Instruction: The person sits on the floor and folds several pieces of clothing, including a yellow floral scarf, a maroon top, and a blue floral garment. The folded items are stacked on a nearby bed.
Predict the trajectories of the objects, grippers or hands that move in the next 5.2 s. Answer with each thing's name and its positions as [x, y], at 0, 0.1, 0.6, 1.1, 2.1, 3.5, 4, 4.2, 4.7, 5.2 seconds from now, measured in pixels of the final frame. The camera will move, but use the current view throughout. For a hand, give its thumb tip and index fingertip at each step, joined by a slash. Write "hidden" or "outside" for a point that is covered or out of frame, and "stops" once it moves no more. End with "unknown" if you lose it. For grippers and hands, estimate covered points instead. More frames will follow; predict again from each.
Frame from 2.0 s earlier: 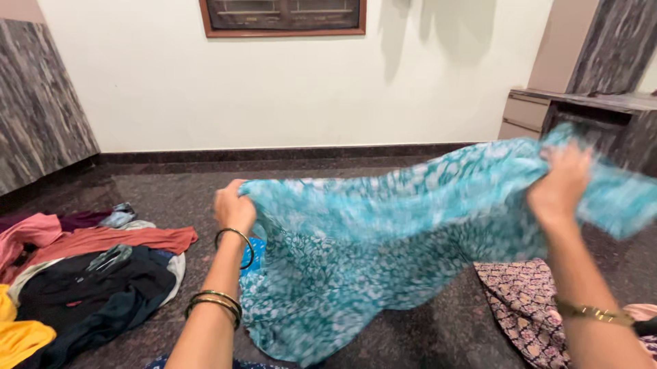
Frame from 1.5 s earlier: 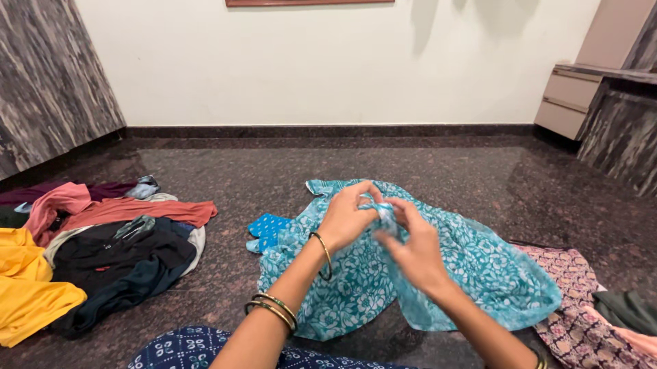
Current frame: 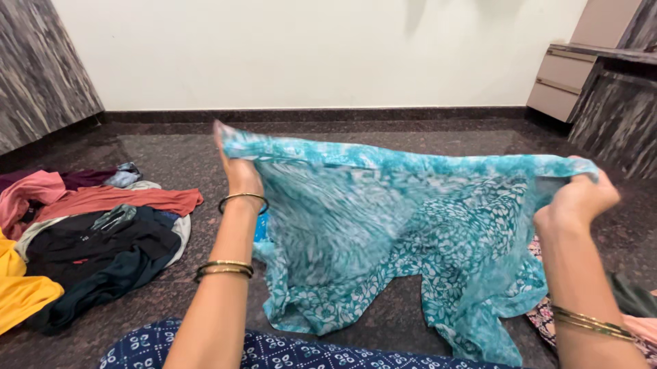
turquoise floral garment: [400, 231] [397, 218] [393, 235] [392, 238] [388, 227] [387, 240] [405, 224] [397, 223] [395, 240] [395, 246]
left hand: [219, 128]/[218, 115] [241, 125]/[206, 92] [324, 169]/[327, 158] [341, 179]/[343, 169] [288, 159]/[293, 150] [364, 187]/[346, 166] [252, 153]/[254, 156] [240, 125]/[219, 110] [373, 191]/[370, 163] [401, 208]/[400, 177]
right hand: [581, 165]/[578, 157] [587, 170]/[584, 164] [484, 163]/[490, 156] [441, 182]/[427, 165] [523, 172]/[547, 160] [422, 174]/[415, 167] [599, 149]/[602, 151] [584, 154]/[585, 155] [426, 178]/[416, 165] [414, 189]/[412, 178]

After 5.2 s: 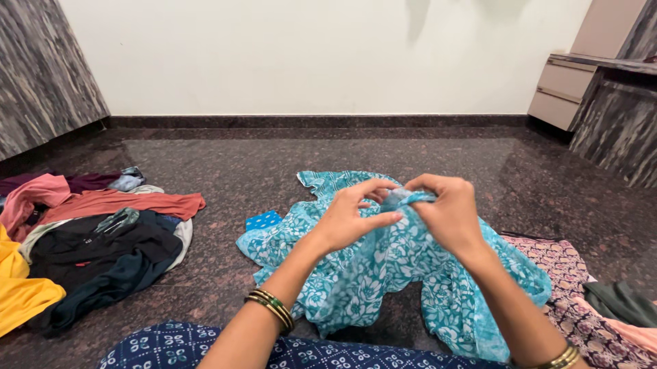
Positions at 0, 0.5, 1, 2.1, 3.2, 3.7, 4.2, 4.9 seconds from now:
turquoise floral garment: [390, 256] [390, 258] [390, 257] [391, 245] [390, 249] [390, 252] [392, 252] [395, 238]
left hand: [396, 219]/[395, 188] [393, 220]/[398, 190] [395, 219]/[398, 194] [360, 210]/[351, 192] [352, 197]/[359, 189] [362, 200]/[360, 200] [391, 208]/[387, 199] [266, 165]/[270, 161]
right hand: [409, 199]/[407, 188] [397, 195]/[393, 206] [400, 203]/[391, 201] [445, 167]/[432, 166] [418, 196]/[417, 177] [413, 181]/[405, 181] [391, 205]/[383, 202] [502, 159]/[495, 151]

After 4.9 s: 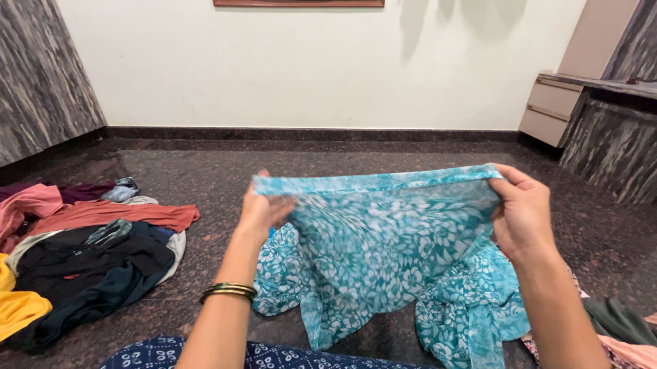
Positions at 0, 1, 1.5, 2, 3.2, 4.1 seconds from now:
turquoise floral garment: [390, 251] [385, 264] [387, 239] [386, 268] [385, 260] [371, 260]
left hand: [265, 178]/[269, 174] [369, 210]/[358, 205] [228, 164]/[233, 159] [392, 239]/[387, 207] [317, 171]/[322, 173] [210, 159]/[214, 160]
right hand: [493, 175]/[486, 167] [392, 204]/[382, 195] [559, 164]/[554, 161] [390, 212]/[391, 205] [473, 200]/[484, 183] [497, 197]/[497, 188]

